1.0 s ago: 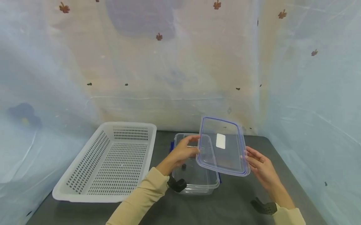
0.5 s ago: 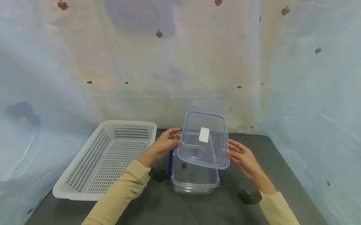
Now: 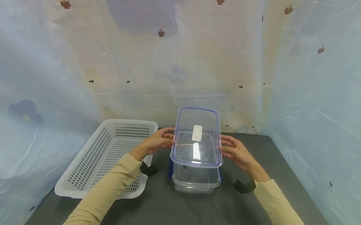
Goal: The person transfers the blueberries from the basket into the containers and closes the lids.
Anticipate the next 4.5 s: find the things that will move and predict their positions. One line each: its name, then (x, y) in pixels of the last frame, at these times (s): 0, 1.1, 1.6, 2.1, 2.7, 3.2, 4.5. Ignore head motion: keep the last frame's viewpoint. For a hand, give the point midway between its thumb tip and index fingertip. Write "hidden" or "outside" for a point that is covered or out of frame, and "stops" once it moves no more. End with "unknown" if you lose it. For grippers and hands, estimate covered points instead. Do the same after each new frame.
clear plastic lid with blue rim: (197, 137) (197, 150) (194, 154) stops
left hand: (173, 136) (173, 143) (175, 143) (179, 143) (177, 147) (179, 136) (178, 168)
right hand: (218, 143) (215, 147) (210, 148) (209, 148) (210, 150) (215, 150) (212, 171)

